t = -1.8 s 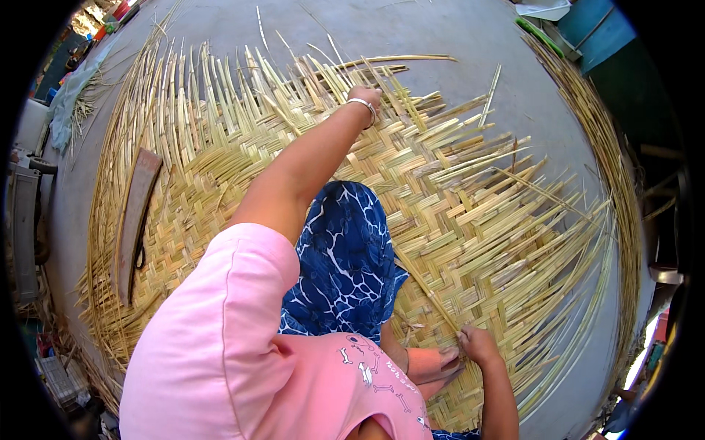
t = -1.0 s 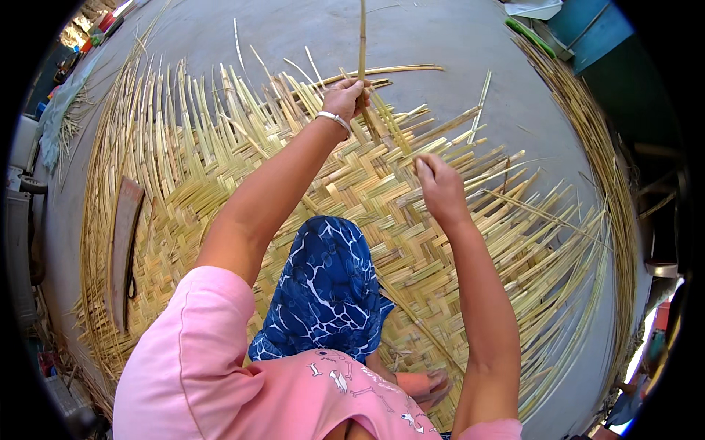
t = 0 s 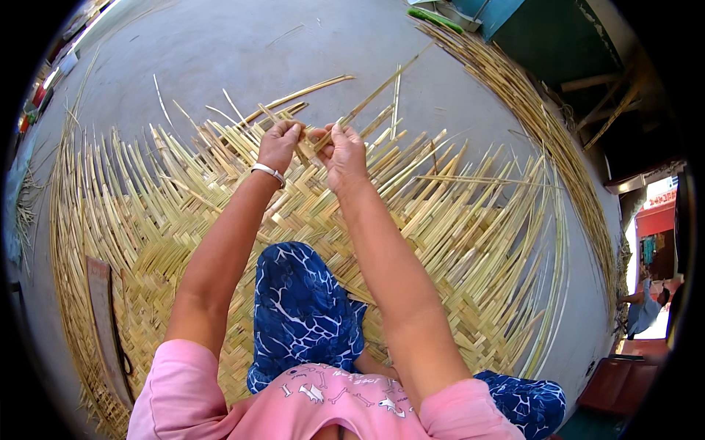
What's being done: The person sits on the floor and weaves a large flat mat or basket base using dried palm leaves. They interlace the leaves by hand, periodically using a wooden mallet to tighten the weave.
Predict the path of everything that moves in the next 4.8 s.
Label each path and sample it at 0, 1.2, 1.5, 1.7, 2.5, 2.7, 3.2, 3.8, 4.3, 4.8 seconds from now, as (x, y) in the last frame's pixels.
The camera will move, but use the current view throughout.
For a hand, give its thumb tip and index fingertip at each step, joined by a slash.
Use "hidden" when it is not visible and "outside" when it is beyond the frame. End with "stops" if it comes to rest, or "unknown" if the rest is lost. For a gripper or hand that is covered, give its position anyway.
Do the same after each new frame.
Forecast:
short tan leaf strip: (358, 108) hidden hidden hidden (367, 188) (363, 184) (365, 195) hidden hidden hidden
left hand: (297, 123)/(298, 124) (424, 209)/(415, 191) (445, 215)/(432, 207) (446, 210)/(438, 203) (383, 218)/(386, 217) (377, 209)/(381, 207) (361, 189)/(366, 186) (398, 182)/(388, 170) (405, 199)/(397, 190) (369, 184)/(375, 179)
right hand: (335, 126)/(327, 128) (431, 262)/(432, 255) (429, 247)/(428, 241) (423, 239)/(421, 230) (419, 243)/(416, 241) (415, 241)/(414, 238) (408, 234)/(407, 230) (395, 215)/(398, 216) (392, 217)/(394, 210) (390, 217)/(390, 210)

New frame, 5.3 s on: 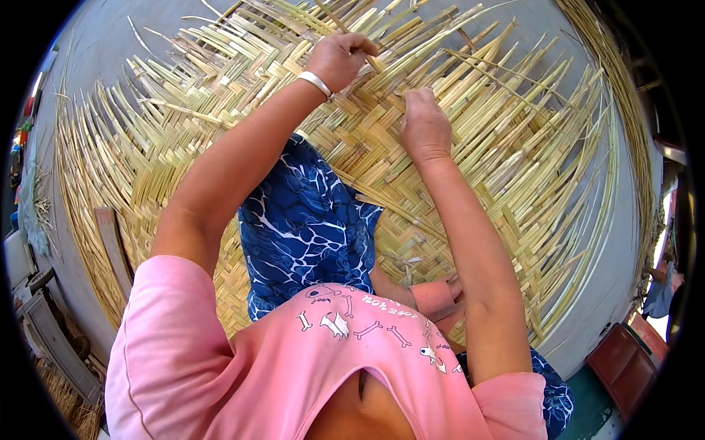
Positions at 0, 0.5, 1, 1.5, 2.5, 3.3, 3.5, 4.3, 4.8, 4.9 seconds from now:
long yellow leaf strip: (374, 200) (374, 200) (374, 200) (374, 200) (374, 200) (374, 200) (396, 198) (416, 197) (456, 206) (456, 202)
short tan leaf strip: (358, 48) (340, 42) hidden hidden hidden hidden hidden hidden hidden hidden
left hand: (362, 55)/(368, 53) (331, 31)/(340, 29) (374, 45)/(358, 33) (370, 40)/(367, 35) (328, 39)/(334, 39) (351, 77)/(360, 53) (348, 86)/(354, 61) (409, 207)/(399, 190) (410, 188)/(396, 174) (407, 180)/(390, 167)
right hand: (410, 110)/(409, 103) (361, 60)/(365, 60) (381, 56)/(382, 57) (369, 59)/(370, 53) (366, 64)/(363, 60) (394, 215)/(398, 191) (428, 232)/(432, 218) (445, 236)/(449, 235) (481, 239)/(482, 243) (486, 239)/(488, 242)

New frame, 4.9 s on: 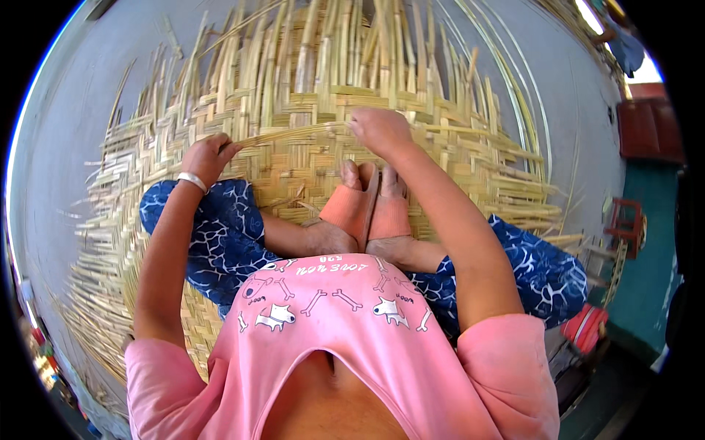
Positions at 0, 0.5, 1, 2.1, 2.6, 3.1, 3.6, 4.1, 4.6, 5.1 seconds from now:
long yellow leaf strip: (325, 128) (270, 151) (277, 164) (296, 160) (312, 146) (338, 147) (352, 141) (367, 130) (376, 133) (324, 149)
left hand: (243, 146)/(231, 150) (215, 133)/(209, 132) (209, 67)/(203, 60) (250, 102)/(244, 95) (330, 198)/(322, 199) (333, 171)/(316, 181) (332, 157)/(314, 168) (259, 147)/(266, 131) (288, 132)/(256, 139) (263, 134)/(242, 142)
right hand: (354, 126)/(364, 128) (353, 137)/(362, 136) (302, 141)/(313, 140) (302, 134)/(311, 134) (339, 150)/(340, 147) (355, 152)/(358, 148) (362, 145)/(364, 145) (365, 137)/(364, 132) (370, 141)/(366, 142) (273, 164)/(278, 161)

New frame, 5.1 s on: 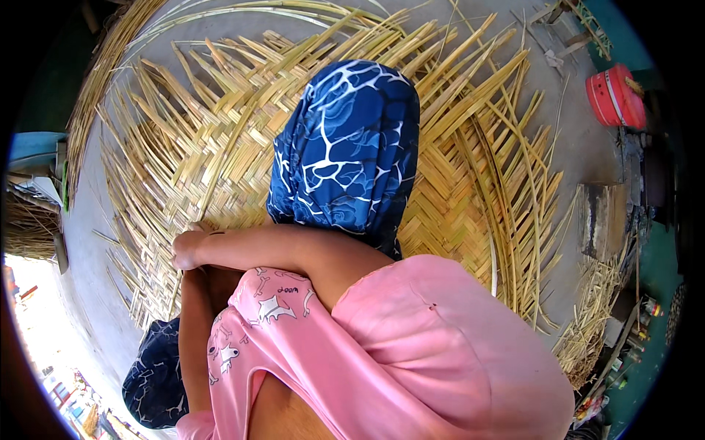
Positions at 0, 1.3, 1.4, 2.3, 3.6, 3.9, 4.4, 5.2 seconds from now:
long yellow leaf strip: (193, 223) (212, 172) stops
tapered split leaf strip: hidden (171, 93) (171, 93) (171, 104) (149, 74) (134, 57) outside outside
left hand: (188, 238)/(189, 252) (183, 116)/(183, 113) (185, 111)/(184, 108) (191, 117)/(192, 118) (138, 57)/(143, 59) (124, 46)/(132, 44) (209, 28)/(207, 38) (230, 28)/(230, 39)
right hand: (176, 263)/(185, 254) (214, 104)/(216, 110) (214, 100)/(216, 106) (218, 90)/(221, 97) (221, 109)/(227, 113) (218, 102)/(223, 107) (235, 11)/(230, 16) (240, 11)/(244, 16)

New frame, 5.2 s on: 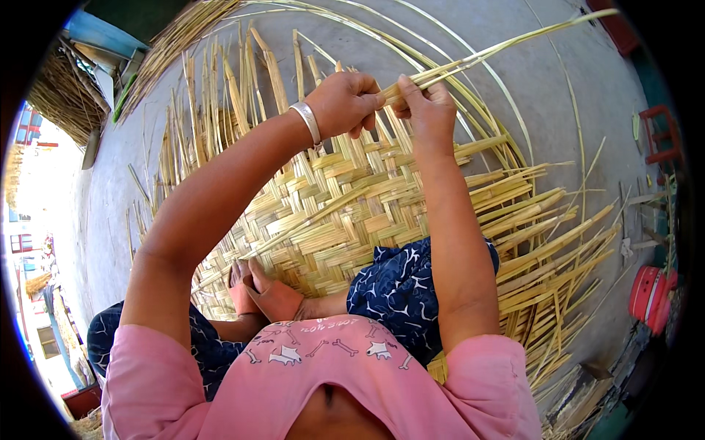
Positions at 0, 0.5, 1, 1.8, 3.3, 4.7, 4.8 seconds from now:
tapered split leaf strip: (468, 62) (431, 81) (435, 86) (420, 90) hidden hidden hidden
left hand: (384, 98)/(376, 110) (342, 116)/(334, 128) (333, 119)/(324, 131) (326, 115)/(319, 117) (248, 321)/(248, 319) outside outside
right hand: (403, 78)/(403, 85) (411, 82)/(413, 86) (425, 81)/(427, 84) (441, 78)/(444, 78) (296, 212)/(292, 208) (296, 215)/(294, 213) (298, 214)/(297, 213)

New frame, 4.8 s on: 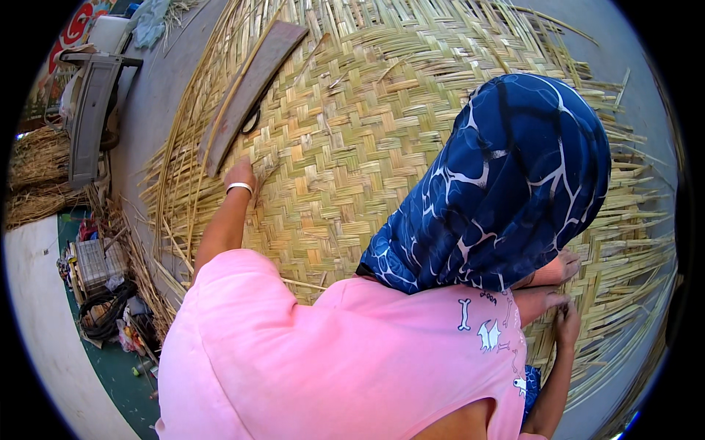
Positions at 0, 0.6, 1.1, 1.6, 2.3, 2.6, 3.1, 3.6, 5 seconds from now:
long golden leaf strip: (251, 203) (332, 137) (319, 160) (559, 218) (569, 236) (579, 263) (581, 268) (579, 244) (551, 284)
left hand: (249, 167)/(248, 164) (417, 121)/(419, 112) (428, 162)/(423, 155) (492, 175)/(488, 164) (559, 184)/(554, 170) (574, 175)/(567, 160) (576, 142)/(571, 131) (567, 144)/(562, 139) (542, 141)/(537, 131)
right hand: (563, 310)/(563, 304) (558, 312)/(561, 306) (556, 306)/(559, 306) (572, 308)/(574, 304) (566, 340)/(564, 343) (553, 359)/(549, 364) (541, 367)/(541, 367) (538, 367)/(536, 370) (533, 372)/(529, 374)

